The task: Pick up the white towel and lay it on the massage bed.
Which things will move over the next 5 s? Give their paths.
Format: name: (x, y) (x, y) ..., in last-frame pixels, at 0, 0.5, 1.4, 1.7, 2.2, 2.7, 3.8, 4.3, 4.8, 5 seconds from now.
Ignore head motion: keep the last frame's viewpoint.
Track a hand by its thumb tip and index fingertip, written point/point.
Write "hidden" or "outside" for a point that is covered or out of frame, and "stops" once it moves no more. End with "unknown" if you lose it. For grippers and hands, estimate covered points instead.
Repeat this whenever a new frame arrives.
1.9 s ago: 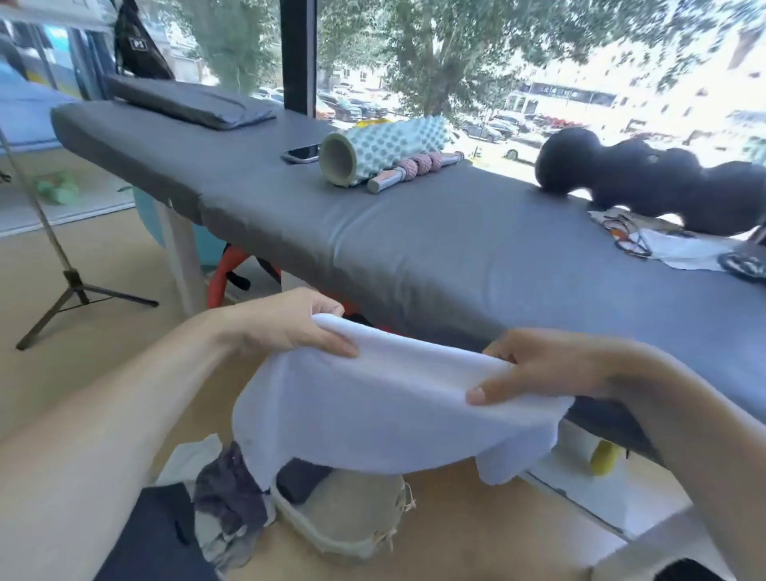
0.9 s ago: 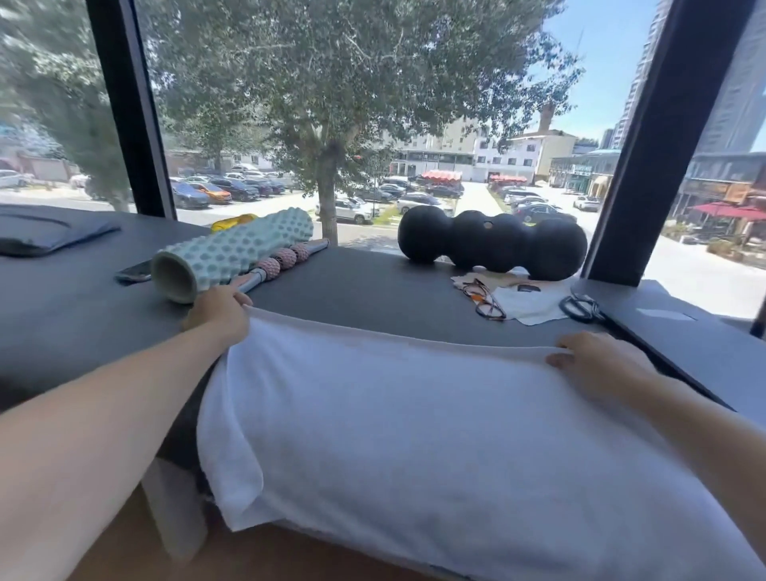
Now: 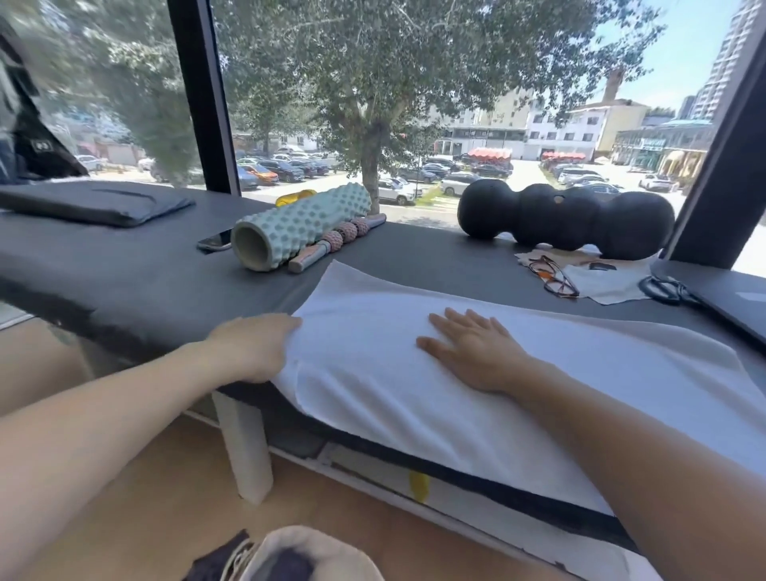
white towel: (509, 383) (499, 376) (499, 376) (499, 376) (499, 376) (523, 386) (528, 413) (399, 387) stops
left hand: (278, 344)/(304, 325) (362, 307)/(338, 292) (361, 267)/(374, 255) (396, 321)/(380, 307) (382, 319)/(364, 301) unknown
right hand: (422, 338)/(433, 312) (417, 339)/(429, 312) (412, 334)/(428, 307) (493, 328)/(485, 319) (685, 350)/(721, 351) (699, 356)/(718, 333) (554, 220)/(539, 210) (382, 253)/(379, 246) (374, 288)/(386, 290) (375, 272)/(383, 275)

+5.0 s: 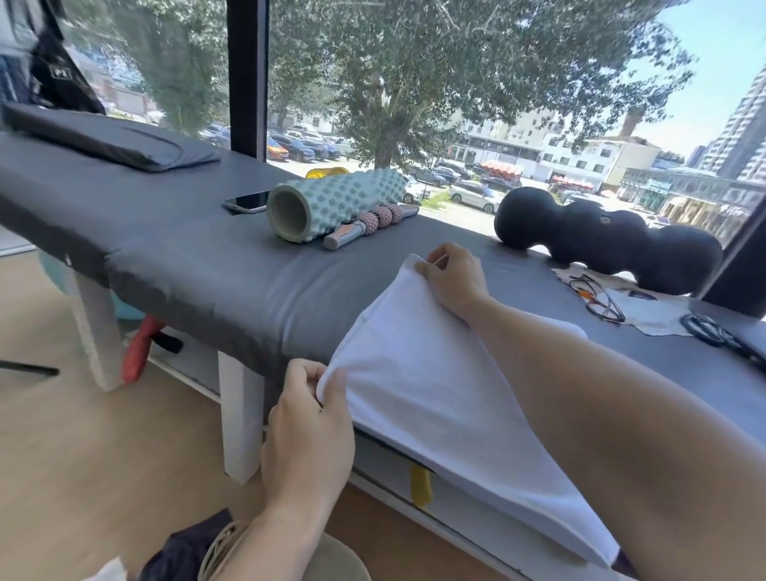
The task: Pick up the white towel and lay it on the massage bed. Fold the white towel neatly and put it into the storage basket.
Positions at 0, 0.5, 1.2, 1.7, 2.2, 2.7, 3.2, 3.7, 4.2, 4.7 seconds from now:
white towel: (455, 389) (447, 399) (624, 523) outside (652, 468) (598, 415) (610, 424) stops
left hand: (332, 361)/(333, 379) (333, 365)/(325, 394) (414, 388)/(411, 389) (517, 346)/(517, 339) (464, 303)/(471, 300) (466, 307)/(481, 301) (498, 293)/(498, 268) (521, 328)/(489, 303) (562, 342)/(551, 327) (584, 516)/(595, 415)
right hand: (421, 263)/(428, 267) (394, 270)/(418, 286) (629, 393)/(602, 380) outside/(754, 439) (667, 353)/(680, 344) (654, 353)/(648, 333) (612, 326)/(599, 341) (604, 339)/(605, 338) (593, 337)/(575, 336) (665, 391)/(663, 361)

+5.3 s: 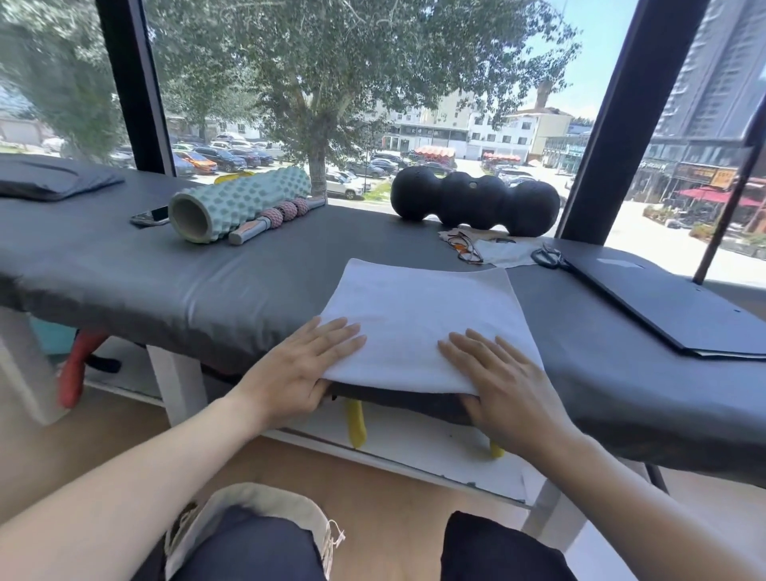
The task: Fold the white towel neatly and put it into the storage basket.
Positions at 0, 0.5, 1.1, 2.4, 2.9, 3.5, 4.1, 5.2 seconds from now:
white towel: (425, 326) (433, 316) (430, 291) (425, 305) (425, 305) (425, 305) (435, 306) (395, 323)
left hand: (326, 365)/(361, 336) (336, 293)/(320, 324) (352, 247)/(332, 263) (377, 254)/(387, 226) (381, 287)/(360, 272) (387, 289)/(360, 271) (376, 289)/(360, 271) (351, 269)/(357, 282)
right hand: (464, 389)/(448, 349) (538, 317)/(536, 334) (512, 268)/(527, 294) (453, 261)/(449, 277) (447, 292)/(450, 280) (493, 287)/(529, 319) (494, 299)/(533, 319) (361, 293)/(365, 298)

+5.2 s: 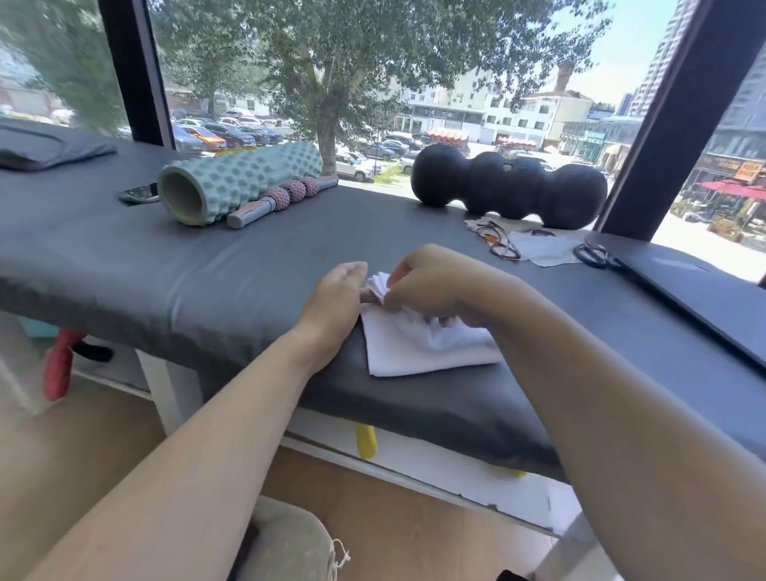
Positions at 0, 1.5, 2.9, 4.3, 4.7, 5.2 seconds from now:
white towel: (425, 335) (416, 324) (407, 311) (405, 322) (404, 324) (233, 404)
left hand: (372, 267)/(377, 280) (393, 303)/(385, 277) (373, 315)/(380, 275) (393, 352)/(392, 287) (388, 331)/(379, 313) (276, 411)/(286, 366)
right hand: (385, 299)/(389, 304) (433, 311)/(453, 295) (433, 301)/(431, 286) (415, 361)/(420, 296) (421, 346)/(442, 312) (264, 367)/(295, 282)

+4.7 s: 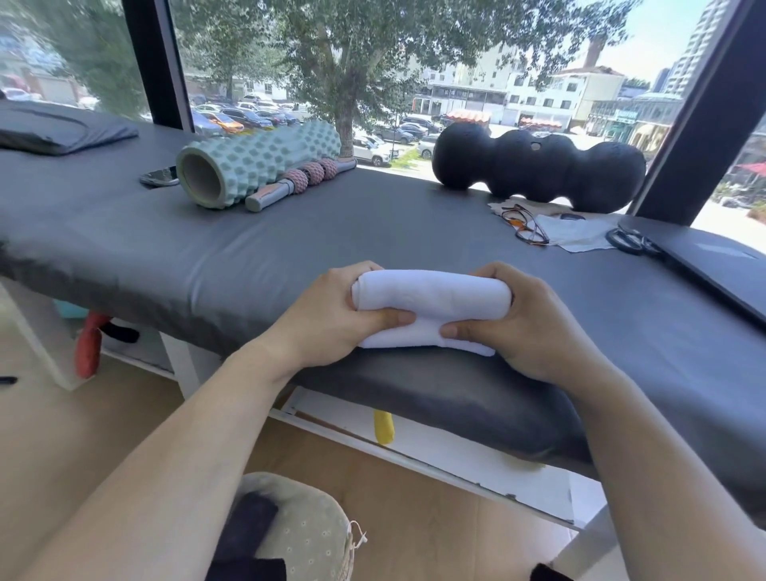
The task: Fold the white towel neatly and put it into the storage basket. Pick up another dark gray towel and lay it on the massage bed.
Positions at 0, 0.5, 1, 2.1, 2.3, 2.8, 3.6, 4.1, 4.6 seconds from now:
white towel: (429, 309) (281, 371) (106, 442) (274, 557) (273, 557) (263, 559) (275, 542) stops
left hand: (410, 316)/(400, 298) (295, 396)/(305, 351) (128, 449)/(151, 426) (185, 499)/(182, 464) (181, 503)/(178, 471) (180, 504)/(178, 471) (138, 518)/(135, 490) (88, 548)/(104, 502) (51, 571)/(78, 529)
right hand: (444, 333)/(467, 298) (283, 351)/(314, 264) (110, 414)/(118, 409) (281, 545)/(292, 549) (284, 545)/(291, 544) (274, 554)/(286, 517) (250, 575)/(290, 509) outside (110, 570)/(114, 575)

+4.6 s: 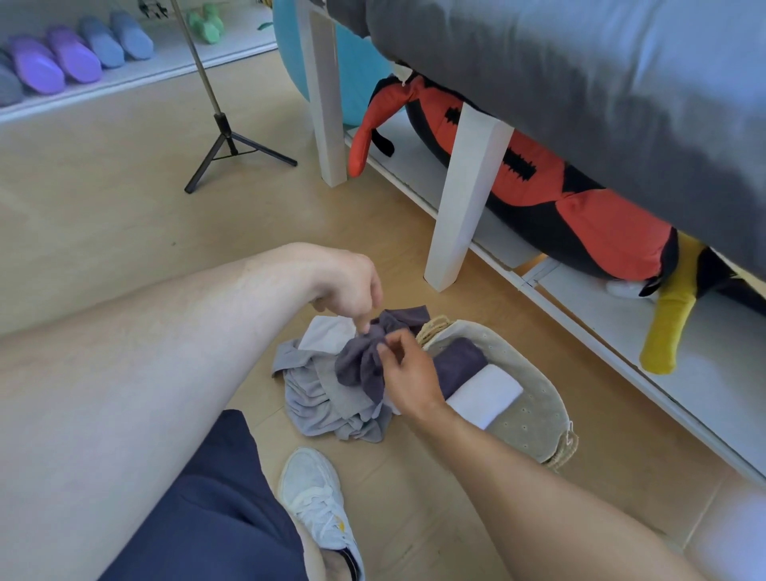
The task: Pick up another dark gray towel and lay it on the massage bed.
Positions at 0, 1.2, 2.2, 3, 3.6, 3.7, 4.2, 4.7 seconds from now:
dark gray towel: (373, 353) (613, 421) outside outside outside outside outside outside
left hand: (368, 327)/(378, 303) outside/(607, 138) outside outside outside outside outside outside
right hand: (381, 345)/(383, 350) outside unknown

